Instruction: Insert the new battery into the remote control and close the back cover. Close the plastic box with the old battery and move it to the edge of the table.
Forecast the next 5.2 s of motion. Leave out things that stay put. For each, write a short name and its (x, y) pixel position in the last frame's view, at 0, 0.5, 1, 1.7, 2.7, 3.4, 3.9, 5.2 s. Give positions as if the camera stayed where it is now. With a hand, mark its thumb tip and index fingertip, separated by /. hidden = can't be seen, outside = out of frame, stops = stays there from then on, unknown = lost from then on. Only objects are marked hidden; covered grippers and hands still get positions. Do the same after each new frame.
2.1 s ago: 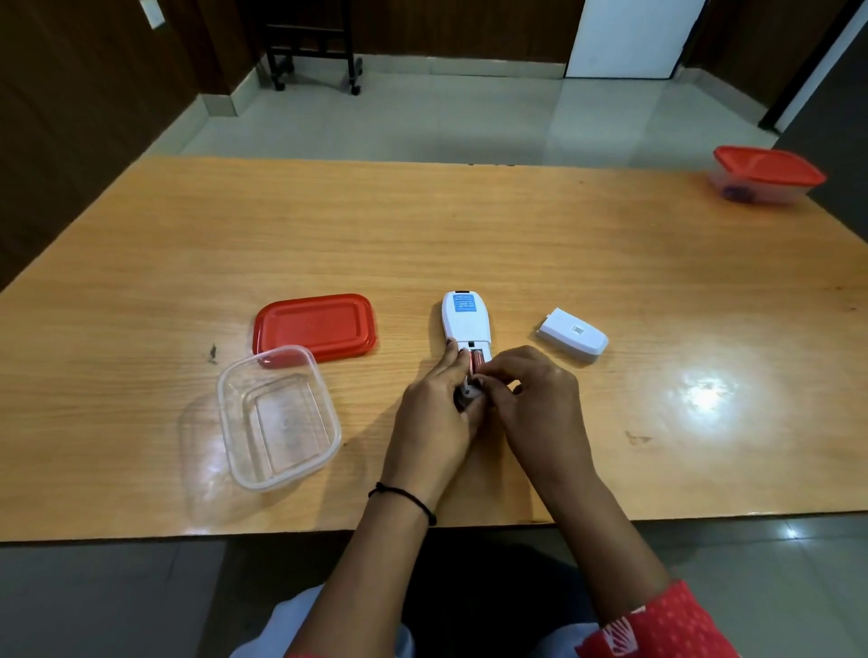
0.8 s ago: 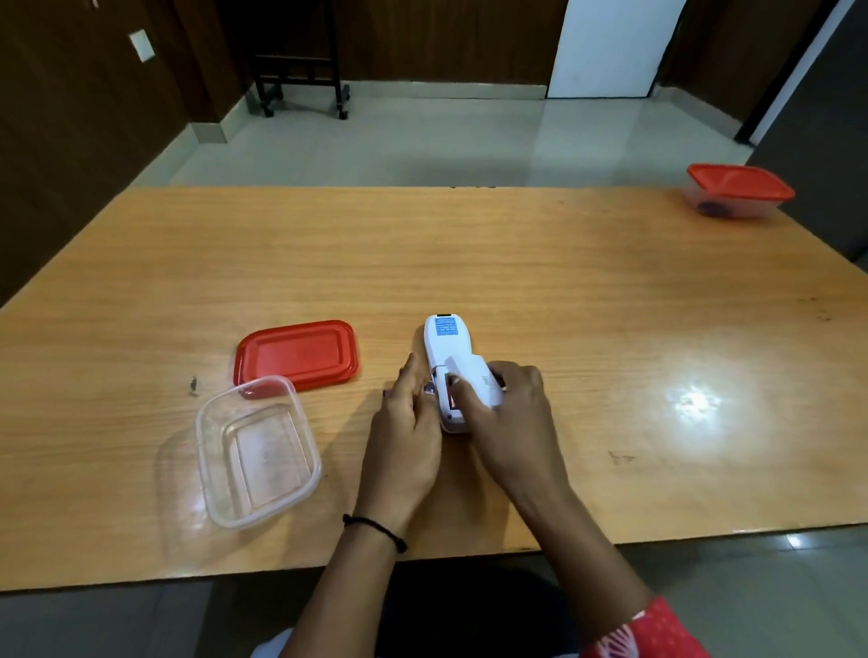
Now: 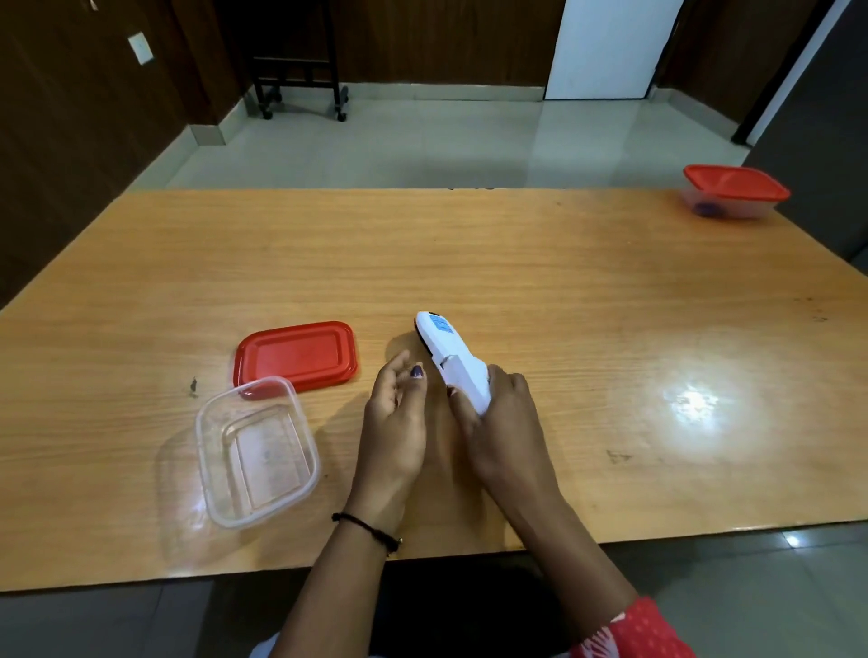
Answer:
white remote control: (453, 361) (424, 360) (430, 359) (428, 353) (431, 357) (483, 363) stops
white battery cover: (465, 381) (438, 403) (448, 397) (447, 384) hidden hidden hidden hidden
red plastic lid: (296, 357) (296, 357) (296, 357) (296, 357) (296, 357) (296, 357) (287, 358) (281, 437)
clear plastic box: (258, 452) (258, 452) (258, 452) (258, 452) (258, 452) (258, 452) (258, 452) (266, 483)
left hand: (422, 369)/(423, 351) (405, 357)/(442, 346) (410, 354)/(466, 348) (424, 351)/(453, 345) (455, 359)/(432, 342) (473, 406)/(454, 353) (153, 431)/(153, 400) (230, 439)/(246, 431)
right hand: (455, 386)/(473, 373) (437, 424)/(440, 352) (433, 415)/(452, 370) (435, 402)/(457, 341) (448, 431)/(461, 372) (524, 383)/(521, 367) (304, 361)/(324, 302) (255, 529)/(273, 469)

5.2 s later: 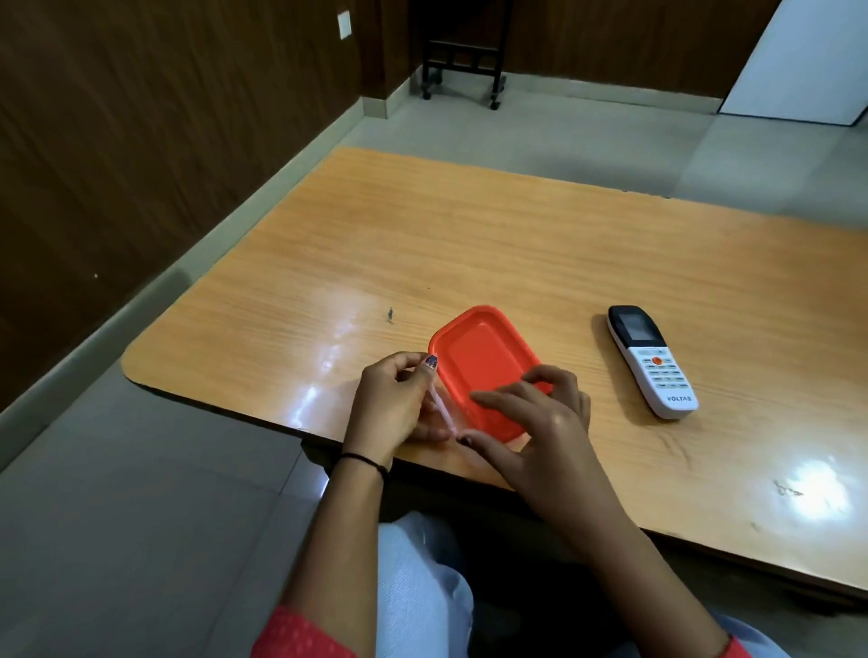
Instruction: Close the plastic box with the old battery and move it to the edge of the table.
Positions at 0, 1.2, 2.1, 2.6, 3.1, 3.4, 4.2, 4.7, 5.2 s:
red plastic lid: (487, 369) (483, 387) (597, 404) (587, 394) (385, 375) (239, 327) (202, 329) stops
clear plastic box: (454, 404) (458, 411) hidden hidden hidden (249, 362) (210, 364) stops
left hand: (432, 361)/(439, 360) (450, 357)/(458, 358) (570, 333)/(584, 348) (560, 322)/(569, 337) (337, 363)/(322, 341) (183, 325)/(183, 308) (139, 322)/(142, 306) (283, 335)/(292, 306) (606, 401)/(591, 344)
right hand: (460, 433)/(471, 394) (448, 438)/(475, 362) (702, 335)/(628, 360) (666, 332)/(649, 409) (441, 369)/(432, 369) (282, 329)/(292, 319) (222, 346)/(258, 317) (396, 354)/(409, 321) (671, 420)/(728, 369)

